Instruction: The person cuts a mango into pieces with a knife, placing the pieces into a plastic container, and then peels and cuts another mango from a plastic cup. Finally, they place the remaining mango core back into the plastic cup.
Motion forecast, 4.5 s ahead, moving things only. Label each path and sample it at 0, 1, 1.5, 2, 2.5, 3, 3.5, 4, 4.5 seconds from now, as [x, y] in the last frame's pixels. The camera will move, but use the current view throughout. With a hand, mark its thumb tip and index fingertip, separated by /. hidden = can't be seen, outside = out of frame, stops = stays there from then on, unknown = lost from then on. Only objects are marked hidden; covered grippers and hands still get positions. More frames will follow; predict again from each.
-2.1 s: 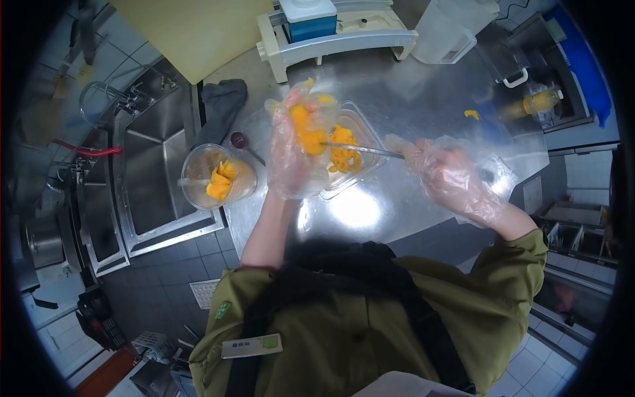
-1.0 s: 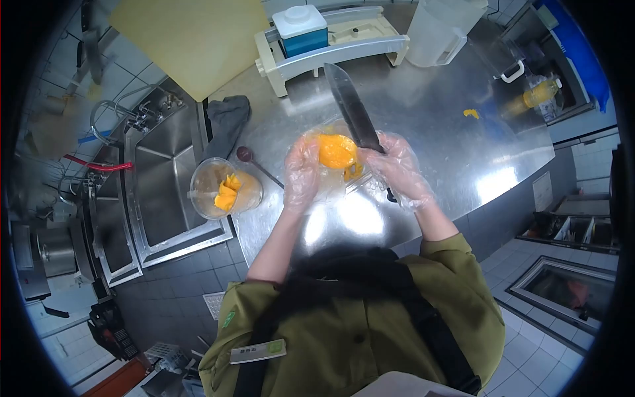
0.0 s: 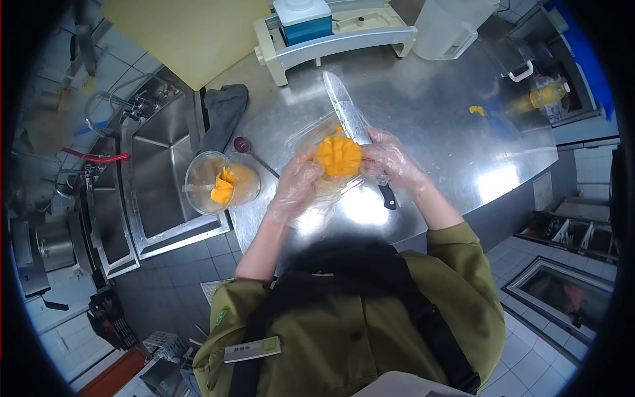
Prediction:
large kitchen knife with black handle: [357, 131] [357, 148] [338, 160] [358, 150] [341, 162] [335, 151] [353, 146] [335, 160] [344, 152]
scored mango half: [338, 156] [326, 158] [322, 157] [319, 159] [319, 152] [321, 160] [329, 162] [336, 166] [327, 167]
left hand: [322, 165]/[331, 147] [321, 173]/[320, 153] [324, 176]/[323, 154] [316, 176]/[315, 154] [323, 172]/[318, 152] [326, 175]/[320, 156] [325, 181]/[326, 163] [331, 186]/[336, 165] [318, 183]/[321, 164]
right hand: [364, 151]/[354, 137] [374, 170]/[368, 146] [365, 177]/[355, 154] [375, 168]/[368, 146] [368, 179]/[360, 154] [358, 165]/[348, 145] [371, 165]/[363, 143] [365, 172]/[353, 148] [371, 165]/[359, 145]

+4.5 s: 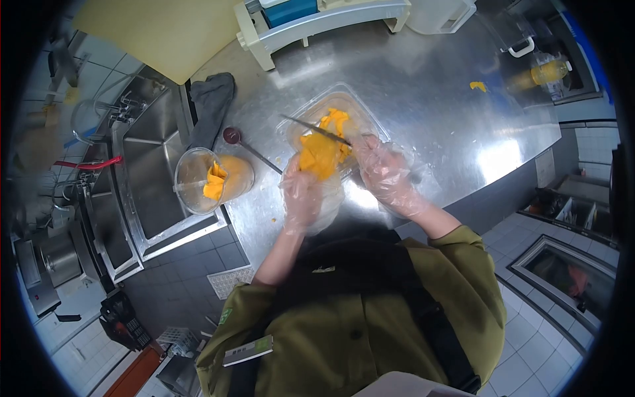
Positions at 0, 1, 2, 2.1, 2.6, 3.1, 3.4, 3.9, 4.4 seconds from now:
large kitchen knife with black handle: [337, 138] [331, 139] [332, 153] [330, 151] [341, 134] [340, 139] [345, 138] [341, 143] [328, 156]
left hand: [312, 172]/[314, 152] [318, 155]/[321, 140] [318, 167]/[321, 154] [315, 165]/[317, 150] [322, 170]/[327, 156] [315, 167]/[317, 152] [318, 169]/[314, 151] [319, 168]/[322, 148] [322, 166]/[328, 153]
right hand: [368, 150]/[354, 130] [361, 154]/[347, 132] [360, 165]/[350, 141] [355, 166]/[345, 141] [359, 154]/[350, 124] [362, 158]/[355, 131] [373, 156]/[360, 136] [372, 163]/[359, 137] [358, 168]/[345, 146]

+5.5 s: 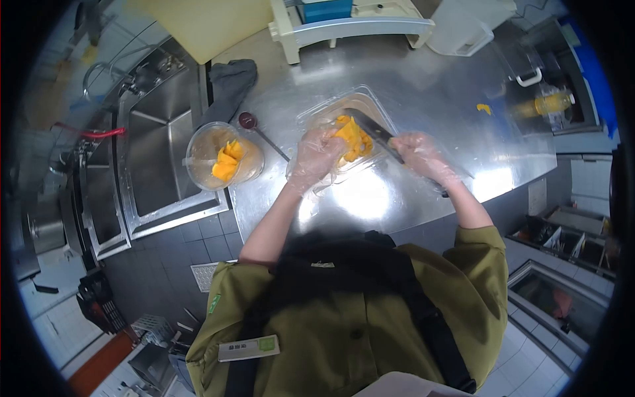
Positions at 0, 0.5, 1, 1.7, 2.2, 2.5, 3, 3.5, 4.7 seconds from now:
large kitchen knife with black handle: [385, 139] [386, 129] [367, 129] [251, 125] stops
scored mango half: [347, 137] [178, 161] hidden hidden hidden hidden hidden hidden hidden
clear plastic measuring cup: [224, 157] [224, 157] [224, 157] [223, 156] [220, 156] [220, 157] [225, 179] stops
left hand: [339, 139]/[341, 138] [172, 160]/[174, 147] [230, 154]/[226, 152] [232, 161]/[230, 154] [237, 159]/[243, 150] [234, 161]/[236, 156] [245, 165]/[246, 171] [243, 181]/[242, 177] [206, 183]/[212, 161]
right hand: [395, 137]/[394, 147] [390, 126]/[387, 134] [374, 133]/[377, 140] [238, 142]/[244, 127] [237, 145]/[242, 140] [239, 143]/[247, 138] [236, 147]/[242, 136] [237, 146]/[247, 140] [248, 145]/[250, 132]

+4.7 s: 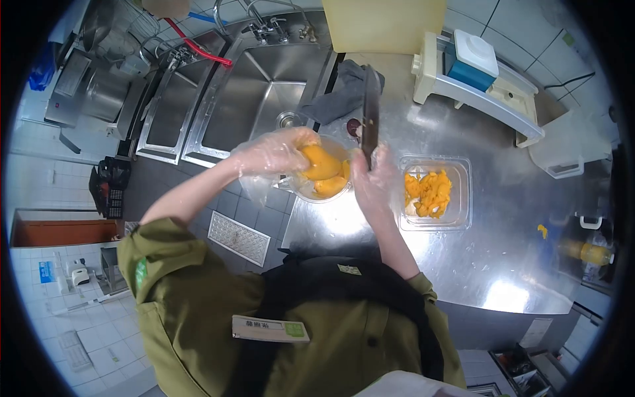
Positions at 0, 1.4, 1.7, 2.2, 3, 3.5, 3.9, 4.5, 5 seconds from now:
large kitchen knife with black handle: [370, 139] [318, 160] [323, 163] [303, 142] [306, 180] [358, 180] [327, 153] [334, 153] [335, 171]
yellow mango: [319, 162] [288, 157] [294, 148] [307, 141] [302, 155] [303, 145] [308, 164] [302, 164] [303, 163]
clear plastic measuring cup: [319, 171] [309, 181] stops
left hand: [303, 164]/[317, 148] [302, 182]/[295, 134] [307, 167]/[299, 131] [310, 139]/[305, 118] [293, 127]/[313, 126] [307, 139]/[303, 115] [302, 145]/[303, 124] [306, 188]/[305, 143] [314, 187]/[316, 154]
right hand: [359, 156]/[366, 146] [325, 183]/[326, 163] [340, 188]/[334, 159] [323, 181]/[327, 152] [316, 183]/[322, 201] [365, 187]/[357, 201] [333, 159]/[326, 165] [345, 177]/[351, 162] [355, 197]/[356, 173]

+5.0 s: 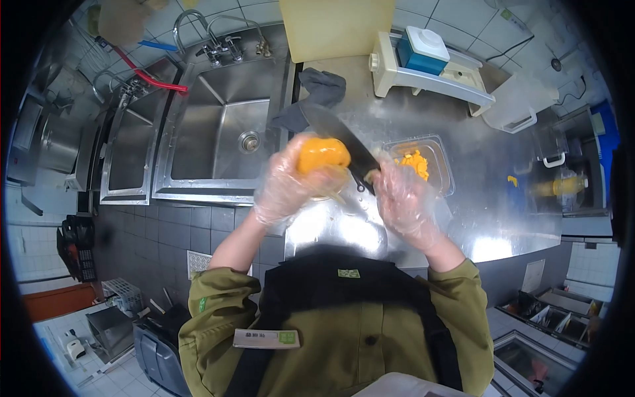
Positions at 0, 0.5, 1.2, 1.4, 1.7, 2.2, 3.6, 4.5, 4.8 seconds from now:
large kitchen knife with black handle: [357, 157] [322, 120] [313, 144] [314, 155] [323, 164] [339, 162] [365, 148] [466, 161] [470, 159]
yellow mango: [323, 157] [332, 136] [297, 119] [295, 121] [308, 135] [301, 137] [341, 140] [416, 165] [425, 170]
left hand: [343, 175]/[332, 147] [344, 148]/[333, 130] [292, 106]/[309, 95] [261, 108]/[293, 95] [271, 102]/[321, 104] [298, 109]/[313, 108] [310, 125]/[344, 115] [396, 127]/[429, 139] [414, 136]/[437, 148]
right hand: [378, 176]/[380, 153] [357, 163]/[358, 136] [327, 160]/[331, 138] [325, 170]/[330, 156] [327, 154]/[329, 157] [351, 159]/[357, 171] [356, 140]/[347, 139] [498, 180]/[483, 157] [500, 178]/[484, 155]

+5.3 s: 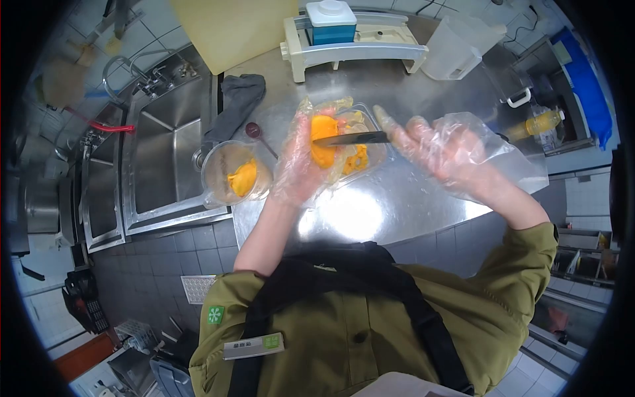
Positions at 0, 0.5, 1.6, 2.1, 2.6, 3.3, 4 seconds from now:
large kitchen knife with black handle: [375, 137] [391, 133] [391, 137] [392, 144] [396, 147] [398, 155] [379, 105]
yellow mango: [323, 140] [332, 138] [340, 129] [329, 123] [338, 118] [333, 115] [355, 140]
left hand: [299, 114]/[332, 113] [306, 115]/[338, 112] [321, 117]/[338, 101] [304, 113]/[324, 93] [318, 103]/[333, 85] [313, 99]/[326, 82] [336, 136]/[347, 131]
right hand: [431, 143]/[395, 117] [431, 141]/[402, 118] [419, 146]/[401, 122] [418, 154]/[403, 130] [420, 156]/[404, 134] [423, 165]/[411, 145] [373, 130]/[368, 114]

